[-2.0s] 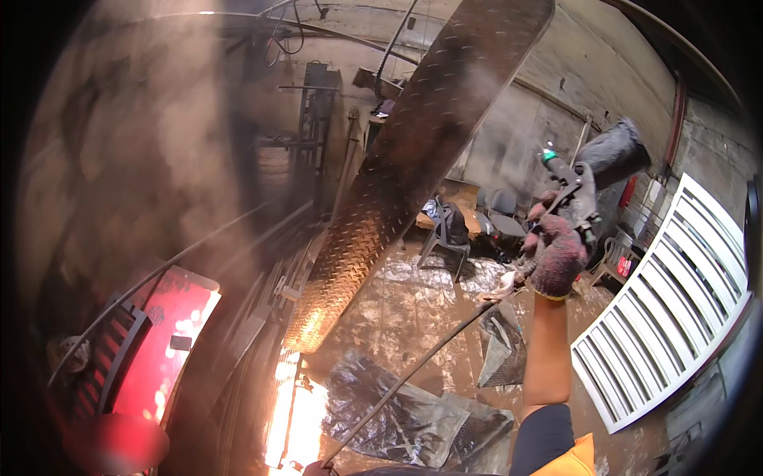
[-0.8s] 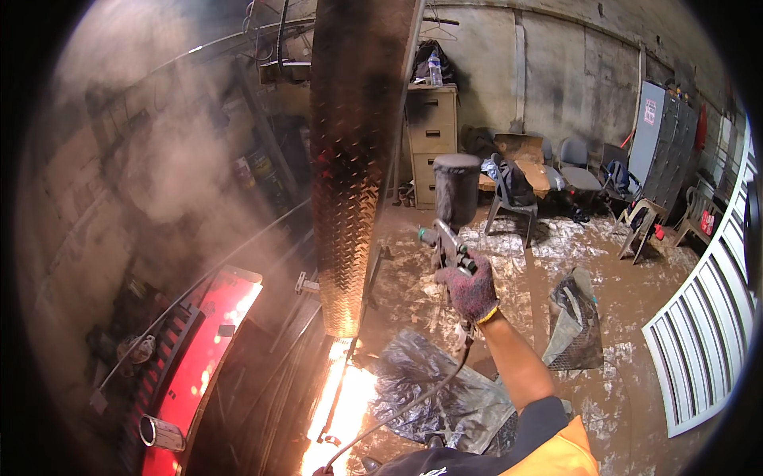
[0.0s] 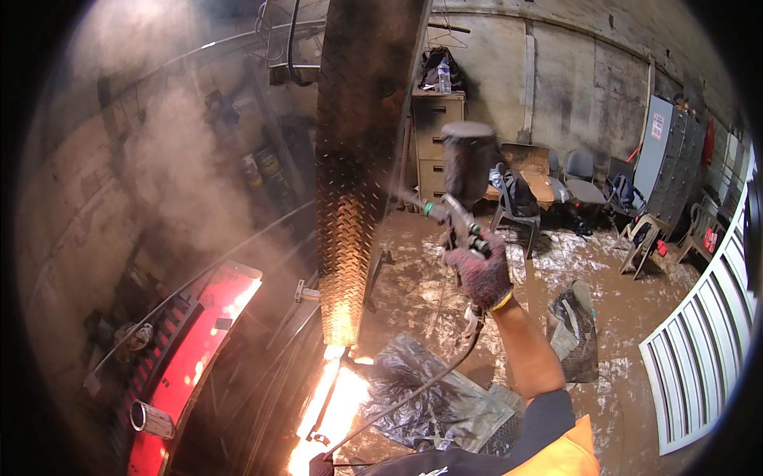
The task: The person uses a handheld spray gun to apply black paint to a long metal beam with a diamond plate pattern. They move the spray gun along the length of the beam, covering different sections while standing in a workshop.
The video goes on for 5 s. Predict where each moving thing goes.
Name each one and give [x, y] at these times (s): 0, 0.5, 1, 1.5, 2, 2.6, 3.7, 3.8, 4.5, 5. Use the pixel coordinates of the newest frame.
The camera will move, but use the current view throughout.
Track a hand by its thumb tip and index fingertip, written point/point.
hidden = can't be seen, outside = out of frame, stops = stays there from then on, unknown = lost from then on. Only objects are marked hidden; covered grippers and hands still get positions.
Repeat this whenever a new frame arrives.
spray gun with black paint cup: [460, 212] [498, 123] [498, 74] [525, 13] [417, 128] [453, 44] [368, 63] [354, 98] [379, 55] [361, 98]
air hose: [411, 396] [408, 363] [439, 343] [422, 305] [456, 369] [419, 330] [466, 337] [471, 345] [408, 352] [431, 383]
left hand: [330, 456]/[334, 455] [339, 452]/[342, 450] [357, 426]/[361, 424] [361, 423]/[365, 420] [357, 431]/[362, 424] [351, 428]/[355, 422] [373, 435]/[375, 435] [371, 437]/[374, 436] [332, 458]/[337, 455] [326, 456]/[334, 452]
right hand: [450, 252]/[450, 232] [483, 162]/[480, 145] [495, 117]/[484, 121] [502, 50]/[494, 43] [427, 168]/[417, 159] [450, 84]/[437, 76] [391, 110]/[368, 75] [380, 139]/[356, 111] [381, 83]/[366, 78] [362, 138]/[354, 152]

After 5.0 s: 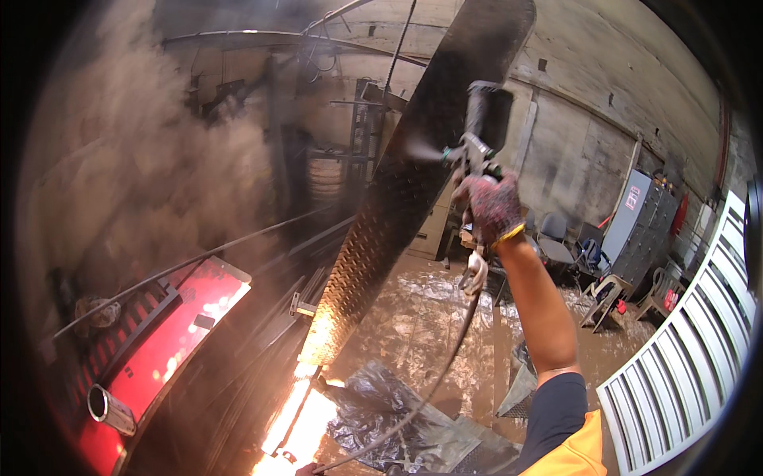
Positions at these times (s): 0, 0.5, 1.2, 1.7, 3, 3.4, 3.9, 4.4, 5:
spray gun with black paint cup: [475, 150] [569, 137] [552, 170] [609, 130] [477, 266] [478, 245] [475, 267] [537, 230] [432, 312]
air hose: [427, 401] [419, 364] [477, 388] [431, 325] [420, 460] [418, 429] [430, 451] [376, 413] [406, 475]
left hand: [319, 471]/[326, 467] [333, 465]/[340, 460] [378, 442]/[381, 436] [387, 427]/[386, 422] outside outside outside outside outside
right hand: [465, 180]/[457, 188] [546, 157]/[544, 152] [545, 196]/[541, 198] [589, 140]/[588, 133] [479, 288]/[472, 270] [477, 268]/[477, 245] [481, 290]/[477, 268] [524, 246]/[523, 221] [434, 329]/[429, 313]

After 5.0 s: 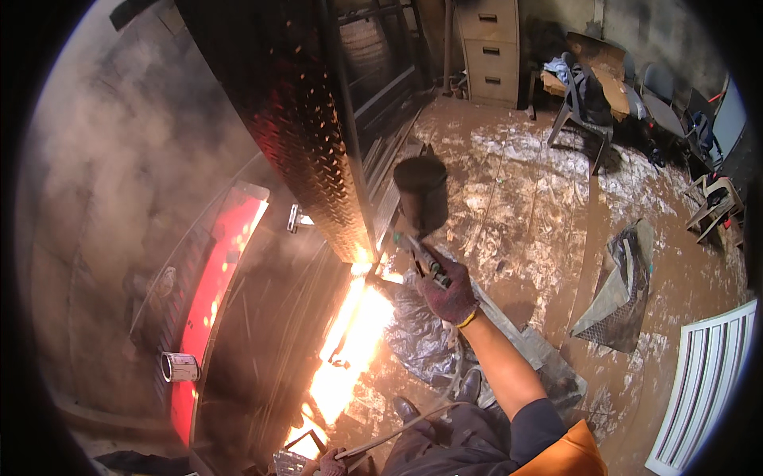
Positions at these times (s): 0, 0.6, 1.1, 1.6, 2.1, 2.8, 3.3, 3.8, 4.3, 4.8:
spray gun with black paint cup: [422, 244] [408, 261] [407, 262] [437, 246] [404, 278] [401, 301] [373, 326] [346, 392] [325, 295] [335, 288]
air hose: [423, 416] [410, 427] [372, 433] [369, 408] [401, 428] [354, 410] [317, 381] [323, 366] [294, 361] [288, 347]
left hand: [337, 460]/[338, 454] [332, 475]/[331, 470] [331, 475]/[325, 470] [329, 472]/[326, 469] [328, 471]/[326, 467] [319, 458]/[319, 456] [272, 409]/[272, 410] [270, 388]/[271, 388] [247, 375]/[250, 374] [245, 368]/[247, 371]
right hand: [419, 278]/[419, 245] [409, 285]/[410, 261] [403, 290]/[406, 262] [408, 272]/[417, 245] [410, 300]/[411, 277] [385, 320]/[393, 301] [362, 345]/[370, 327] [327, 397]/[333, 382] [311, 314]/[320, 297] [318, 303]/[325, 293]

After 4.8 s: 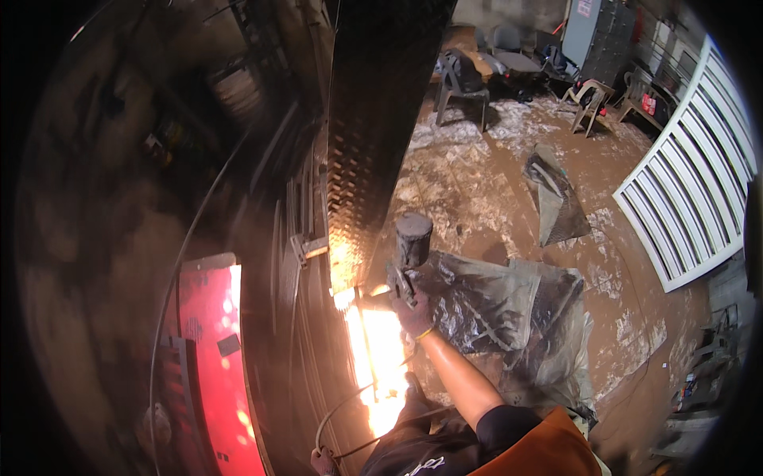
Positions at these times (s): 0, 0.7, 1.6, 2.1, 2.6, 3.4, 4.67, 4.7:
spray gun with black paint cup: [404, 274] [407, 274] [446, 279] [424, 287] [440, 263] [422, 263] [429, 240] [425, 244]
air hose: [352, 395] [354, 387] [348, 393] [357, 399] [338, 374] [335, 383] [332, 372] [333, 372]
left hand: [326, 449]/[330, 451] [327, 435]/[322, 435] [328, 434]/[327, 436] [329, 433]/[327, 434] [326, 428]/[327, 430] [322, 437]/[325, 439] [329, 446]/[331, 448] [329, 445]/[331, 447]
right hand: [396, 299]/[396, 287] [395, 297]/[395, 285] [429, 309]/[432, 288] [418, 312]/[421, 287] [437, 293]/[433, 267] [411, 291]/[416, 267] [424, 265]/[410, 247] [423, 266]/[408, 248]

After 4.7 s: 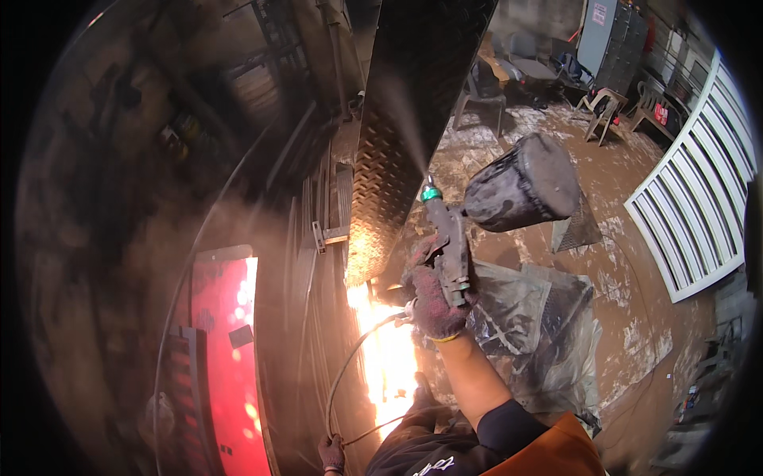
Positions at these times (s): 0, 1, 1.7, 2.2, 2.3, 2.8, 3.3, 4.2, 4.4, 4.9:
spray gun with black paint cup: [454, 231] [390, 286] [383, 286] [389, 276] [388, 278] [408, 282] [409, 277] [426, 285] [413, 288] [417, 288]
air hose: [346, 364] [339, 405] [343, 409] [349, 385] [348, 394] [356, 391] [360, 398] [369, 387] [368, 397] [363, 390]
left hand: [337, 438]/[340, 440] [351, 465]/[354, 469] [356, 465]/[359, 466] [356, 453]/[359, 457] [354, 450]/[357, 454] [357, 451]/[359, 455] [358, 451]/[361, 455] [365, 451]/[366, 456] [365, 451]/[366, 456] [367, 457]/[368, 460]
right hand: [451, 253]/[437, 235] [387, 303]/[386, 289] [378, 298]/[380, 286] [399, 286]/[388, 278] [393, 290]/[386, 281] [400, 292]/[401, 281] [401, 291]/[405, 277] [429, 297]/[420, 286] [406, 297]/[411, 284] [414, 300]/[410, 289]

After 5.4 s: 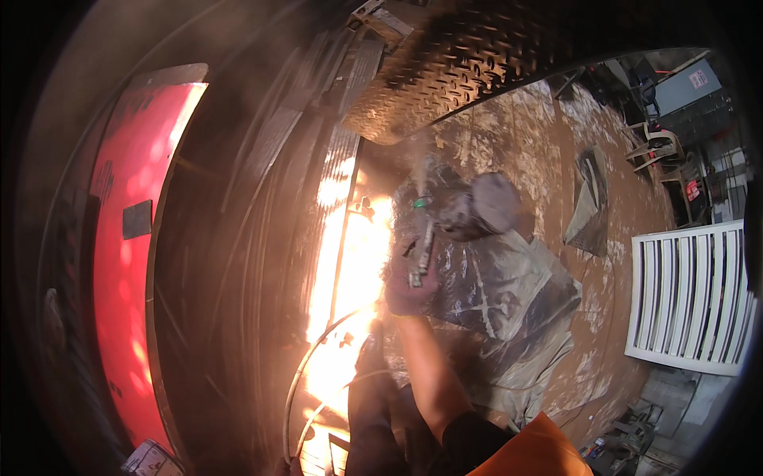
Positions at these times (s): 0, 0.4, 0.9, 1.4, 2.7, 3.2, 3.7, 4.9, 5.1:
spray gun with black paint cup: [429, 230] [399, 242] [409, 225] [420, 176] [394, 194] [422, 211] [412, 215] [731, 335] hidden
air hose: [303, 363] [293, 372] [295, 353] [302, 337] [309, 356] [321, 346] [334, 361] [491, 364] [485, 349]
left hand: [278, 462]/[283, 461] [293, 460]/[292, 454] [303, 462]/[297, 452] [303, 462]/[295, 449] [311, 455]/[298, 445] [312, 453]/[302, 446] [319, 463]/[306, 464] [385, 391]/[377, 394] [403, 392]/[389, 395]
right hand: [413, 246]/[417, 233] [384, 259]/[392, 244] [383, 247]/[396, 226] [414, 200]/[418, 173] [398, 204]/[395, 189] [419, 225]/[416, 205] [398, 230]/[413, 211] [715, 364]/[728, 330] unknown

